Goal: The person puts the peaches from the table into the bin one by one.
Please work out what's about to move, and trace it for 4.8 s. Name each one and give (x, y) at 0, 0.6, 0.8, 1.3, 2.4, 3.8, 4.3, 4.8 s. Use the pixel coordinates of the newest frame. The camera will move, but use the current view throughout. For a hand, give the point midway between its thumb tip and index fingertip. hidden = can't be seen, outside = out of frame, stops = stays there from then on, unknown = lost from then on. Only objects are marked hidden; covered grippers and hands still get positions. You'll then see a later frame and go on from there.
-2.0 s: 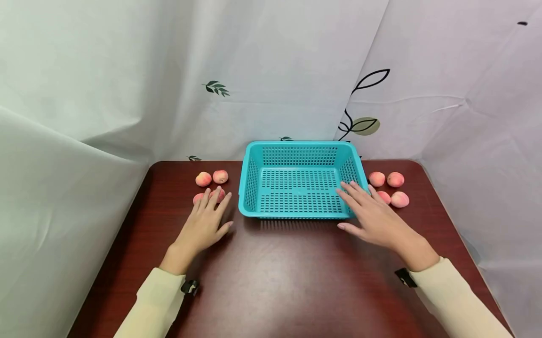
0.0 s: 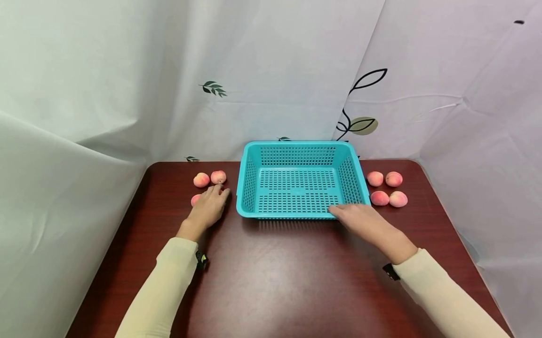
pink peach: hidden (217, 195) (217, 196) (216, 191) (226, 166) hidden hidden hidden
left hand: (220, 196) (220, 197) (220, 199) (218, 195) (225, 170) (258, 152) (267, 156) (273, 160)

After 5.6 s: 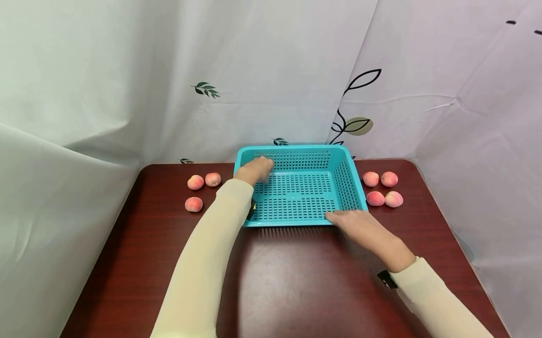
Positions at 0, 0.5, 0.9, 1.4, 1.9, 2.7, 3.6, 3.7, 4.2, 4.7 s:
left hand: (265, 176) (266, 181) (266, 181) (265, 182) (266, 183) (270, 176) (278, 166) (278, 164) (269, 165) (254, 167)

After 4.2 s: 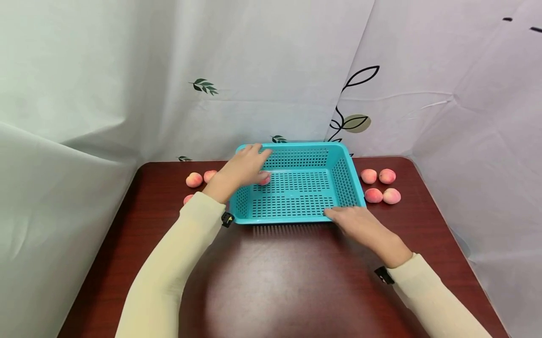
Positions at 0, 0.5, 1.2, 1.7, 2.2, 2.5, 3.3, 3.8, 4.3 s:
left hand: (267, 163) (252, 165) (215, 174) (200, 188) (196, 198) (197, 200) (198, 203) (195, 206) (194, 206)
right hand: (334, 220) (334, 220) (323, 220) (322, 221) (327, 220) stops

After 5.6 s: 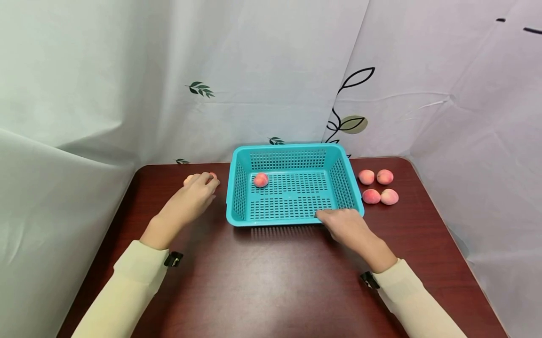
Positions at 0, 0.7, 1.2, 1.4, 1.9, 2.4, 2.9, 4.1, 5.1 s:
left hand: (208, 190) (229, 176) (246, 170) (249, 164) (259, 158) (268, 158) (276, 161) (282, 177) (281, 184)

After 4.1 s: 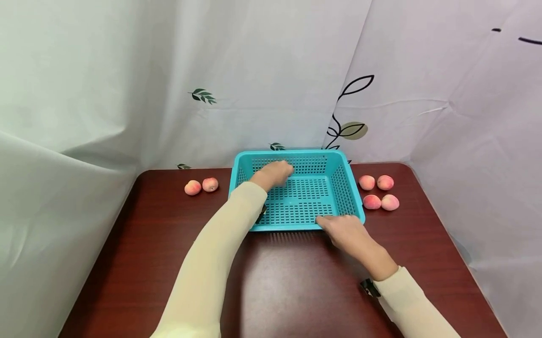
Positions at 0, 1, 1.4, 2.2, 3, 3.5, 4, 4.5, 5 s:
left hand: (283, 182) (282, 188) (283, 188) (287, 177) (281, 175) (269, 170) (235, 168) (208, 174) (199, 180)

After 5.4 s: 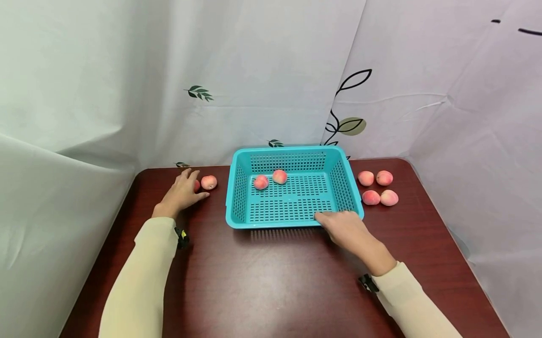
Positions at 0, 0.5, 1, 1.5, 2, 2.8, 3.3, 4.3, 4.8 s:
pink peach: (194, 185) (194, 185) (194, 185) (191, 185) (193, 180) (212, 171) (234, 167) (276, 160) (289, 163)
left hand: (196, 183) (195, 185) (193, 185) (190, 185) (191, 179) (213, 169) (237, 169) (276, 163) (291, 167)

